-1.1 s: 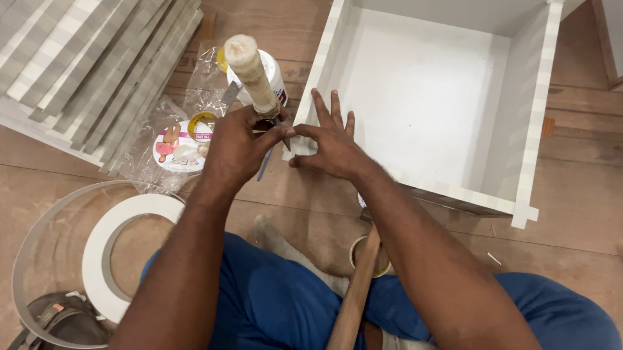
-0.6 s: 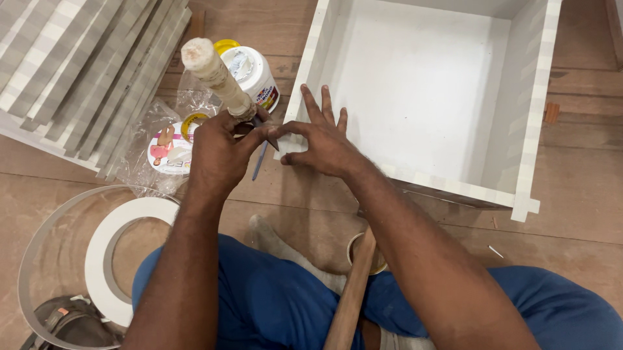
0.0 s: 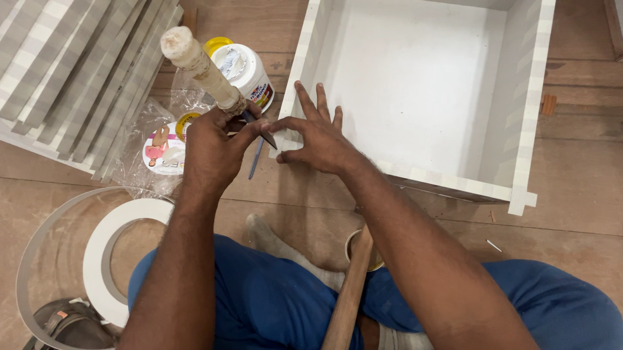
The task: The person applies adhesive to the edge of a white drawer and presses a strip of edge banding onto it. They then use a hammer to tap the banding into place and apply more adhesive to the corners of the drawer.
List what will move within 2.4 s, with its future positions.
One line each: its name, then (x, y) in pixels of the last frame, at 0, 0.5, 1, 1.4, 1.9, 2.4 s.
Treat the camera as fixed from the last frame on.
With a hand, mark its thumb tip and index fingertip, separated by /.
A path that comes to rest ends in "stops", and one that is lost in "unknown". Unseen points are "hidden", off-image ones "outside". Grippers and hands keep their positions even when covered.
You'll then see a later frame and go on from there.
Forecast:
chisel with cream handle: (220, 89) (228, 91) (252, 83) (412, 136) (572, 155) (522, 208)
left hand: (267, 125)/(257, 114) (269, 128)/(257, 117) (281, 121)/(270, 125) (332, 167)/(332, 154) (304, 155)/(314, 149) (306, 151)/(320, 143)
right hand: (279, 168)/(273, 134) (288, 162)/(275, 122) (328, 103)/(330, 109) (428, 198)/(430, 177) (559, 182)/(576, 182) (587, 163)/(591, 159)

